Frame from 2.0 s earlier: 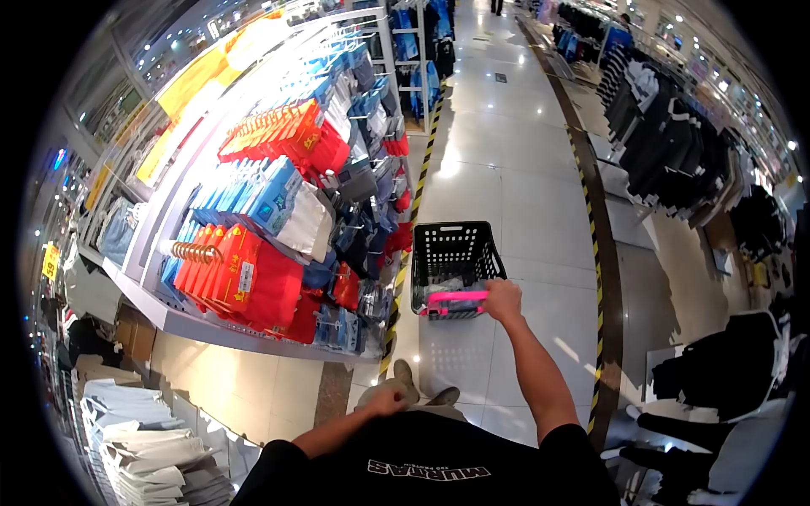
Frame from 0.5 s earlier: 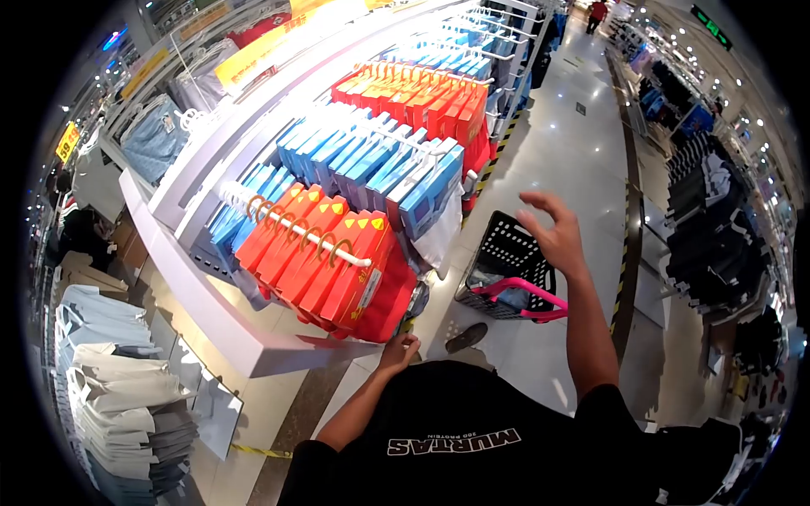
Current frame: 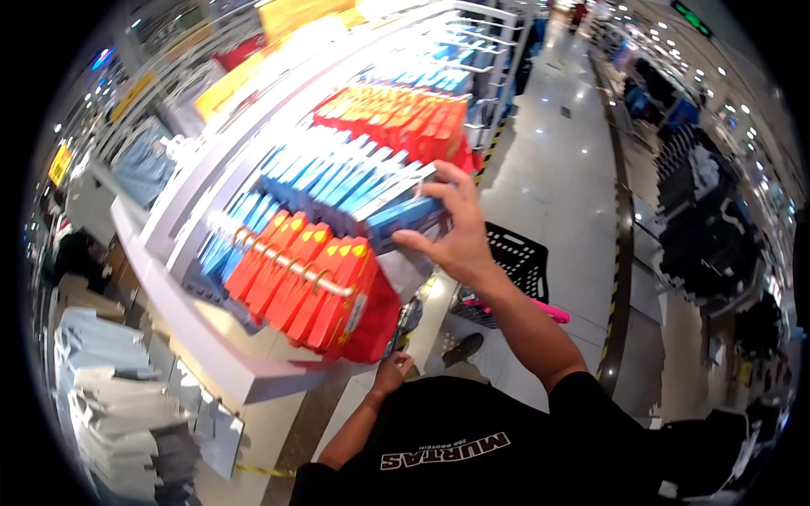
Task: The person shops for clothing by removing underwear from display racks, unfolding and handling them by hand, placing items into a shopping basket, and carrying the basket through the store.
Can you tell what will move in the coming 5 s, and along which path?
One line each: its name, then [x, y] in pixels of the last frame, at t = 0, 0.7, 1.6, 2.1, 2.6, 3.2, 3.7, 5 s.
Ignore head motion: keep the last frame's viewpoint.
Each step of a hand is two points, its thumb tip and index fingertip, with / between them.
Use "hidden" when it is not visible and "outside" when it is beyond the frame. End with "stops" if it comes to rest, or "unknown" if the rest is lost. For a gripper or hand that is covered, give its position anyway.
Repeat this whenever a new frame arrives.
white underwear with blue header card: [408, 235] [440, 232] [471, 303] [449, 310] [461, 311] [467, 307] [449, 219] [417, 230]
red underwear with red header card: [367, 312] [367, 312] [367, 312] [367, 312] [367, 312] [367, 312] [367, 312] [349, 330]
left hand: [413, 361]/[408, 359] [425, 349]/[422, 345] [442, 308]/[445, 301] [436, 305]/[442, 298] [455, 322]/[460, 316] [443, 339]/[448, 334] [441, 360]/[439, 353] [394, 370]/[390, 362]
right hand: [400, 238]/[423, 191] [468, 211]/[452, 194] [503, 292]/[509, 279] [457, 335]/[463, 311] [487, 313]/[477, 316] [507, 293]/[495, 291] [473, 188]/[471, 170] [365, 326]/[357, 294]

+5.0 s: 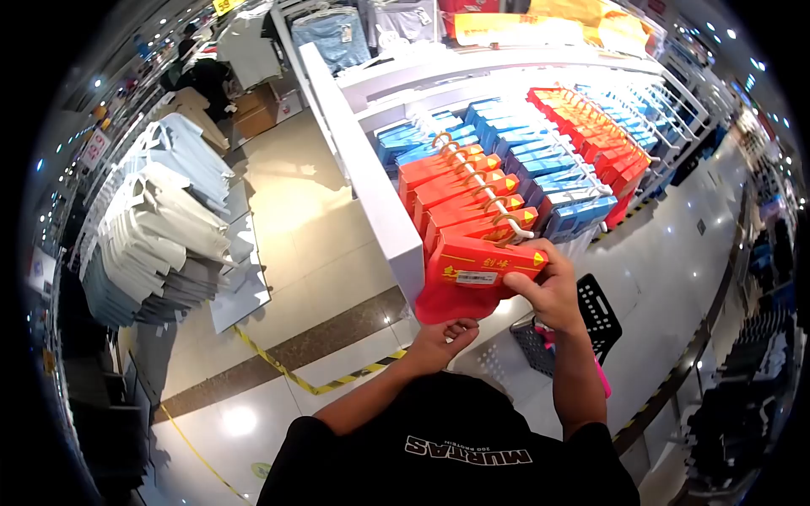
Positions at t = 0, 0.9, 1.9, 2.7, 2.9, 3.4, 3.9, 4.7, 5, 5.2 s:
black shopping basket with pink handle: [576, 325] [576, 325] [576, 325] [576, 325] [576, 325] [585, 329] [602, 324] [641, 304] [646, 295] [652, 289]
red underwear with red header card: [476, 275] [511, 347] [538, 354] [497, 274] stops
left hand: [476, 334]/[474, 326] [526, 357]/[524, 350] [491, 381]/[493, 382] [489, 399]/[491, 399] [536, 419]/[545, 426] outside [662, 401]/[664, 395] [615, 313]/[614, 311] [633, 335]/[629, 332] [625, 321]/[619, 320]
right hand: [505, 277]/[512, 249] [535, 369]/[530, 356] [570, 347]/[582, 313] [557, 316]/[566, 296] [599, 349]/[609, 341] [599, 358]/[603, 366] [618, 333]/[621, 346] [666, 298]/[665, 310] [674, 296]/[673, 309] [679, 294]/[680, 307]

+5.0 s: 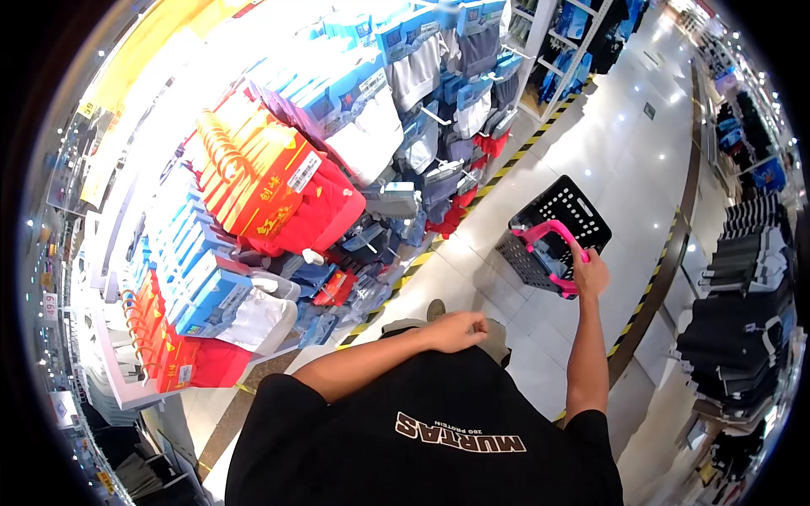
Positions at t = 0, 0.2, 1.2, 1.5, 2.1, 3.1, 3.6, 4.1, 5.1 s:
black shopping basket with pink handle: [554, 234] [561, 221] [597, 200] [607, 200] stops
white mesh underwear with blue header card: [419, 142] [419, 142] [419, 142] [419, 142] [440, 144] [531, 235] [526, 214] [553, 218] [537, 208]
left hand: [483, 334]/[483, 327] [472, 313]/[468, 310] [475, 299]/[471, 295] [433, 371]/[433, 375] [468, 379]/[467, 380] [519, 249]/[521, 254] [514, 227]/[510, 236] [556, 191]/[546, 187] [516, 246]/[506, 235]
right hand: [575, 244]/[583, 258] [587, 236]/[596, 250] [598, 196]/[601, 192] [472, 154]/[471, 127] [454, 132]/[454, 130] [556, 208]/[547, 209] [557, 205]/[548, 202] [571, 201]/[557, 205] [565, 200]/[563, 197]

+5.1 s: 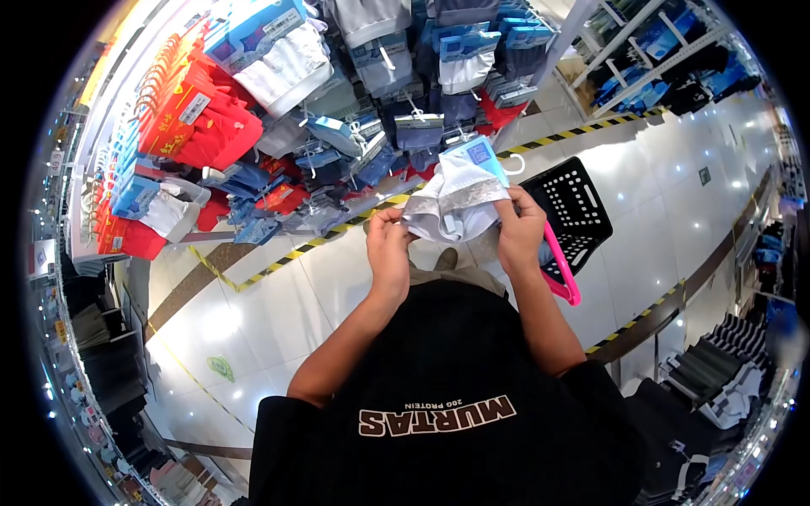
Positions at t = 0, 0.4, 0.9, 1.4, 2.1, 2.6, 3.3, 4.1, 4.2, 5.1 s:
white mesh underwear with blue header card: [461, 194] [461, 169] [454, 157] [455, 163] [451, 178] [448, 181] [538, 206] [524, 189] [517, 191] [406, 99]
left hand: [403, 224]/[399, 208] [464, 213]/[463, 196] [392, 151]/[419, 137] [352, 159]/[431, 133] [404, 193]/[430, 161] [409, 181]/[417, 154] [530, 331]/[562, 314] [490, 255]/[493, 222] [473, 235]/[473, 220] [391, 257]/[395, 256]
right hand: [491, 198]/[492, 193] [476, 197]/[485, 187] [489, 199]/[494, 179] [531, 186]/[523, 171] [530, 181]/[518, 167] [514, 190]/[510, 175] [546, 206]/[542, 182] [560, 187]/[531, 162] [555, 189]/[523, 165] [402, 79]/[408, 70]

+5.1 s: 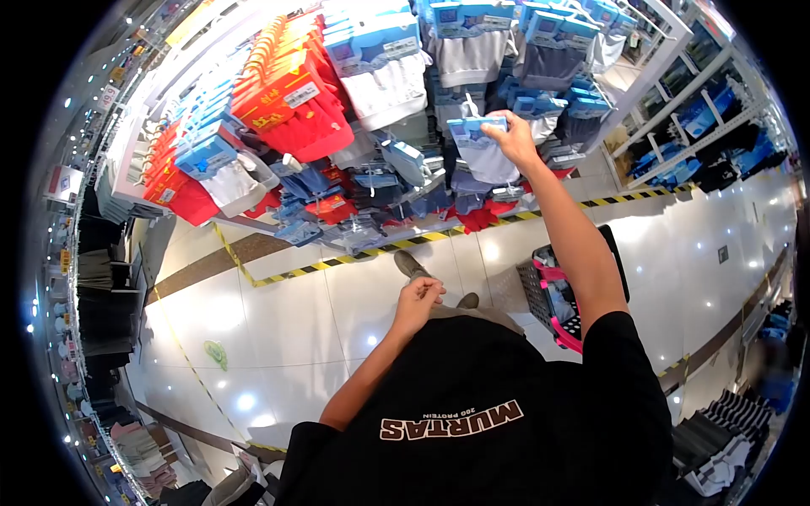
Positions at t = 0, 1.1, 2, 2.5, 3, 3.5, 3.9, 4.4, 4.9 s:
white mesh underwear with blue header card: [483, 147] [469, 136] stops
green striped underwear with blue header card: [404, 159] [408, 167] [495, 259] [491, 236] [500, 249] [506, 244] [501, 231] [473, 247] [404, 172]
left hand: [439, 285]/[441, 285] [403, 176]/[396, 173] [479, 253]/[486, 249] [473, 253]/[475, 238] [458, 241]/[460, 249] [459, 235]/[464, 250] [455, 237]/[471, 240] [459, 241]/[453, 221] [382, 163]/[383, 157]
right hand: [481, 127]/[486, 120] [497, 256]/[499, 250] [519, 245]/[521, 238] [497, 260]/[497, 246] [531, 243]/[515, 239] [536, 237]/[518, 230] [516, 246]/[512, 243] [488, 268]/[480, 261] [511, 270]/[511, 257]

